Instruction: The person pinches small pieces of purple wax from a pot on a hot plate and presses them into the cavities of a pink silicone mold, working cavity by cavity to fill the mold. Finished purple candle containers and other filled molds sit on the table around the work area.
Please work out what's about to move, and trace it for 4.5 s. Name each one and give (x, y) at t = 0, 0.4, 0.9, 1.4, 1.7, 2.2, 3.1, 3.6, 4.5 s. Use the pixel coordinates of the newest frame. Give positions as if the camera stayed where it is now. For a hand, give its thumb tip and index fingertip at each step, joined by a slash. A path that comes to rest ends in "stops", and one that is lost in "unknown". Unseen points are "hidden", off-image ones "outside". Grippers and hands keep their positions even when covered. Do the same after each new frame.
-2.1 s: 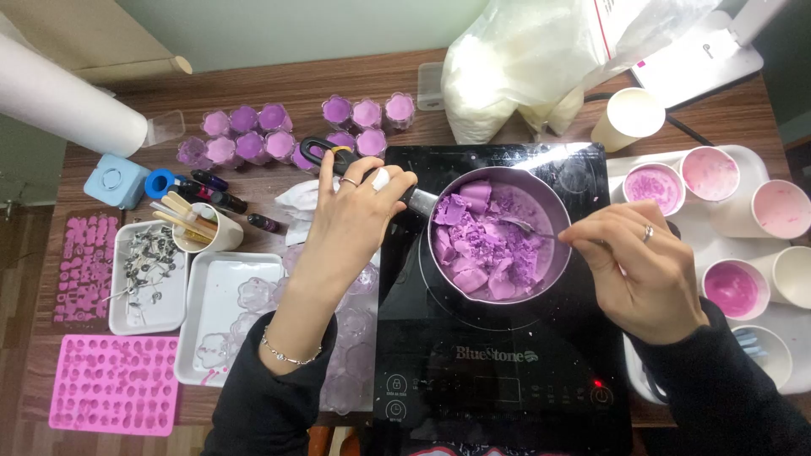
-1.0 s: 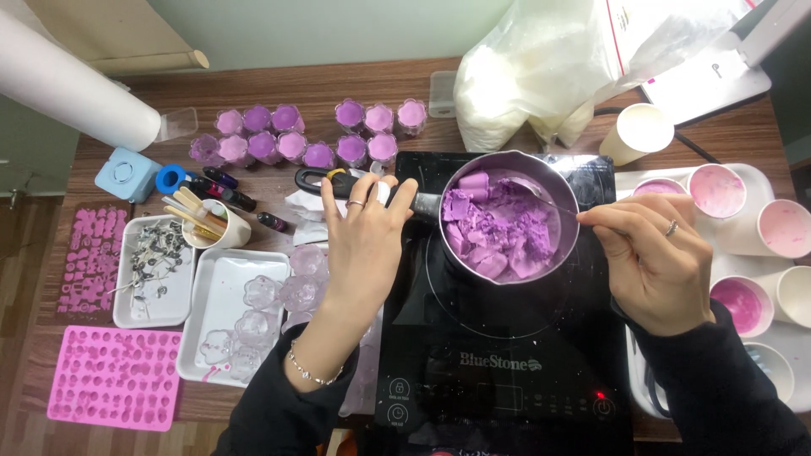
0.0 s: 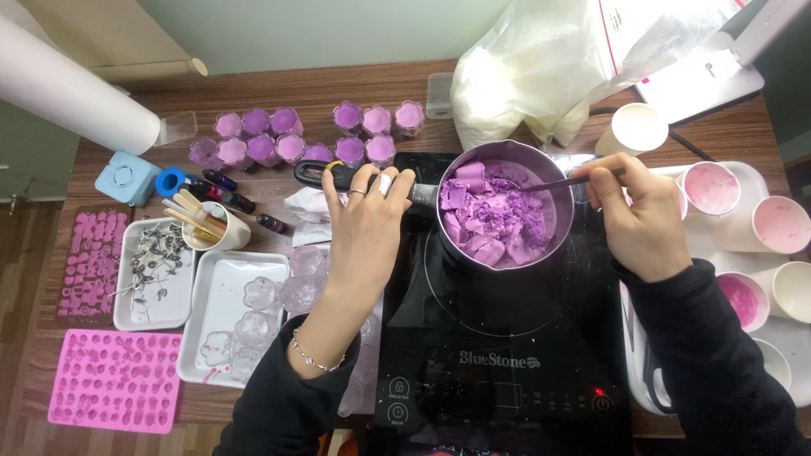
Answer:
long metal stirring spoon: (560, 184) (558, 180) (575, 171) stops
paper cup with pink wax residue: (711, 189) (711, 189) (711, 189) (711, 189) (711, 189) (711, 189) (711, 189) (711, 189) (711, 211)
left hand: (406, 201)/(406, 174) (405, 201)/(405, 173) (409, 217)/(406, 179) (524, 425)/(512, 320) outside/(515, 344) outside/(610, 388) (702, 390)/(689, 303) (770, 307)/(743, 243) (676, 288)/(674, 202)
right hand: (592, 172)/(579, 178) (591, 166)/(578, 175) (620, 190)/(638, 148) (572, 418)/(553, 305) outside/(545, 354) outside/(640, 380) (698, 367)/(680, 335) (734, 276)/(730, 240) (725, 285)/(728, 254)

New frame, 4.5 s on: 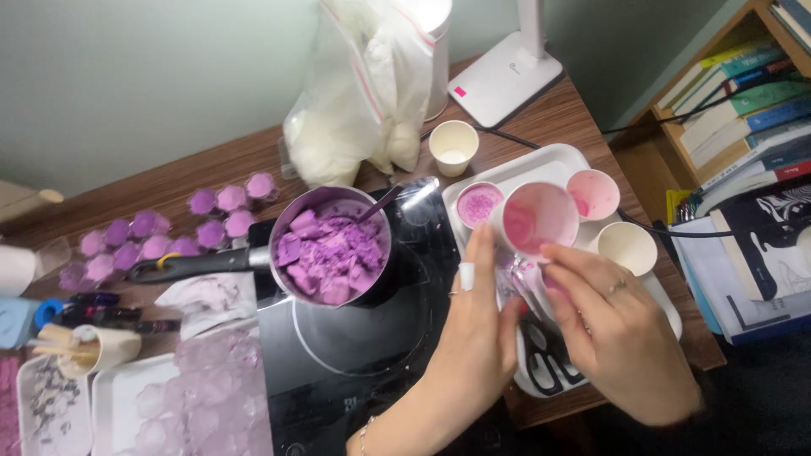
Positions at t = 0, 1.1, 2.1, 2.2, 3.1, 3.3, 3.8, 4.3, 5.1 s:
paper cup with pink wax residue: (539, 220) (347, 352) (410, 330) stops
left hand: (513, 305)/(483, 229) (332, 427)/(287, 361) outside outside outside outside outside outside outside
right hand: (551, 293)/(550, 262) (351, 415)/(356, 401) outside outside outside outside outside outside outside

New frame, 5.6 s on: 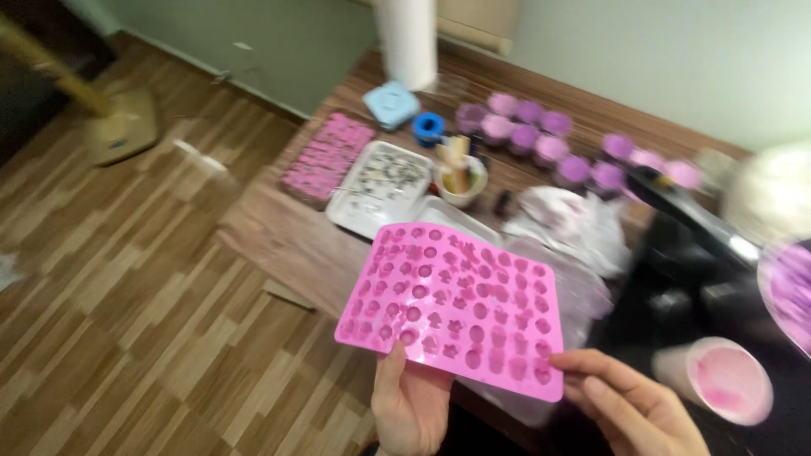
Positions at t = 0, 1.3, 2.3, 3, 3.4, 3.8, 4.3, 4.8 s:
pink silicone mold: (454, 305) (724, 427) (713, 380) (723, 389) (733, 385) stops
left hand: (396, 343)/(402, 295) (646, 418)/(647, 400) (624, 339)/(607, 309) (637, 333)/(632, 322) (647, 336)/(639, 319) (644, 341)/(633, 321) (644, 344)/(630, 328) (647, 341)/(610, 327)
right hand: (593, 385)/(566, 361) outside (788, 431)/(797, 410) (682, 396)/(677, 365) (670, 369)/(672, 335) (670, 361)/(674, 329) (666, 358)/(676, 332) (668, 354)/(682, 332)

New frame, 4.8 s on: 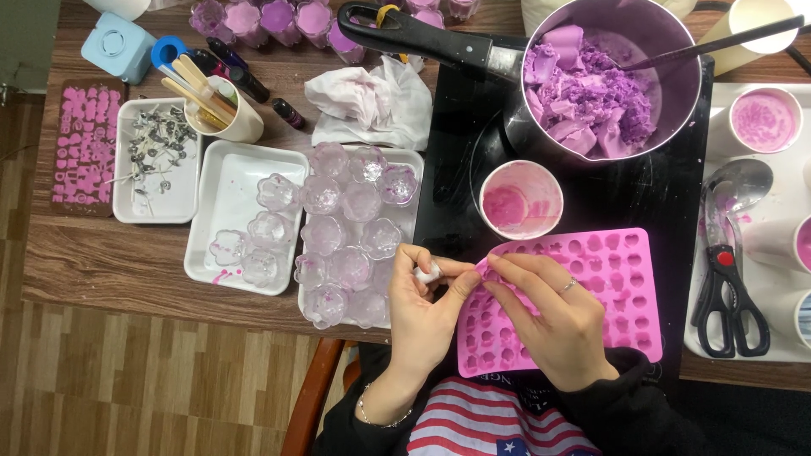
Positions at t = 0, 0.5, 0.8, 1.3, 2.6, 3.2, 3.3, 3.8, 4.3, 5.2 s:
small pink wax piece: (484, 266) (503, 273) (515, 277) (514, 283) (508, 304) (506, 296) (506, 297) (512, 300) (519, 301) hidden
left hand: (474, 272)/(434, 270) (459, 261)/(428, 268) (455, 262)/(446, 258) (507, 302)/(505, 277) (503, 309)/(510, 292) (504, 302)/(514, 289) (504, 303)/(516, 292) (508, 308)/(516, 295) (515, 321)/(515, 300) (470, 271)/(443, 222)
right hand: (490, 284)/(496, 258) (503, 290)/(506, 261) (525, 288)/(507, 271) (527, 290)/(504, 296) (513, 311)/(510, 286) (508, 317)/(506, 286) (512, 308)/(511, 285) (515, 310)/(519, 291) (521, 318)/(525, 296) (522, 295)/(519, 272)

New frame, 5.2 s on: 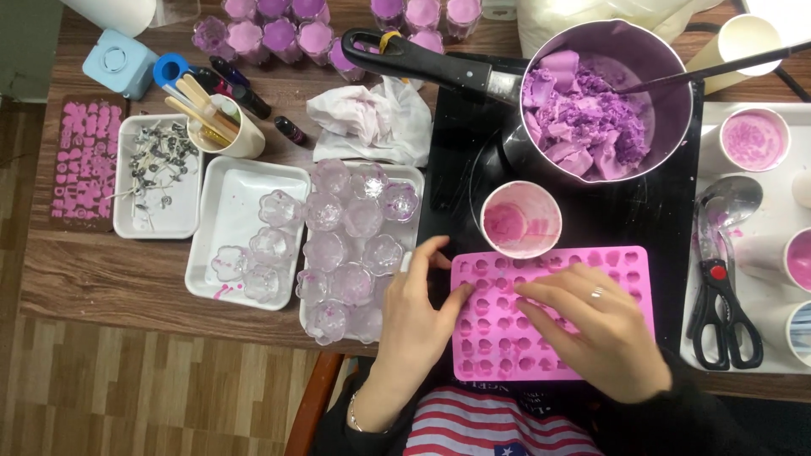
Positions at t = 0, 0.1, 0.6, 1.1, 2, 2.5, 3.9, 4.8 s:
small pink wax piece: hidden hidden hidden hidden (524, 300) (521, 307) (540, 224) hidden
left hand: (469, 286)/(442, 238) (473, 285)/(442, 240) (482, 287)/(459, 247) (485, 289)/(448, 267) (470, 277)/(456, 265) (524, 328)/(513, 296) (464, 291)/(443, 253) (468, 303)/(444, 257)
right hand: (521, 310)/(518, 288) (515, 308)/(514, 285) (509, 307)/(499, 281) (502, 307)/(504, 281) (531, 314)/(526, 300) (534, 309)/(522, 299) (551, 246)/(559, 231) (485, 313)/(480, 286)

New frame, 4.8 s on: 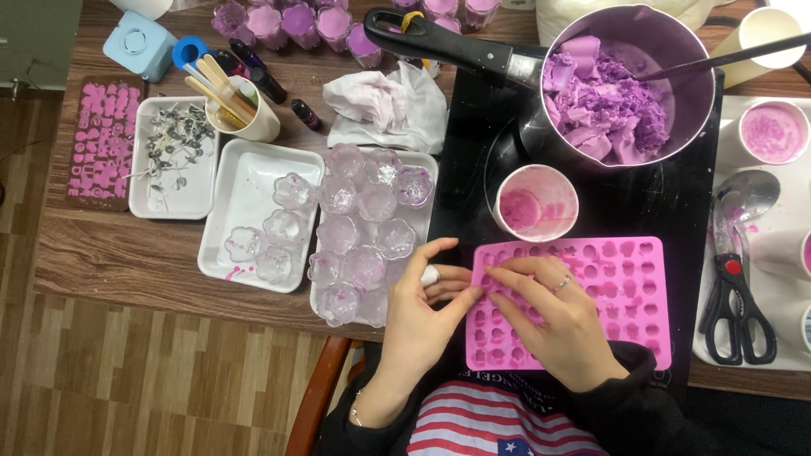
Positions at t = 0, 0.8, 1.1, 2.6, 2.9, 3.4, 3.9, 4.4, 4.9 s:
small pink wax piece: hidden hidden hidden (535, 291) (556, 223) hidden hidden hidden hidden
left hand: (479, 288)/(457, 243) (481, 282)/(451, 250) (479, 283)/(447, 255) (527, 304)/(532, 278) (490, 272)/(485, 255) (477, 286)/(457, 251) (484, 298)/(457, 258) (480, 295)/(448, 247) (482, 288)/(444, 263)
right hand: (496, 299)/(492, 271) (494, 298)/(494, 270) (496, 294)/(499, 270) (546, 302)/(542, 278) (563, 239)/(570, 219) (575, 252)/(582, 239) (512, 309)/(507, 285) (500, 309)/(495, 282) (499, 306)/(496, 279)

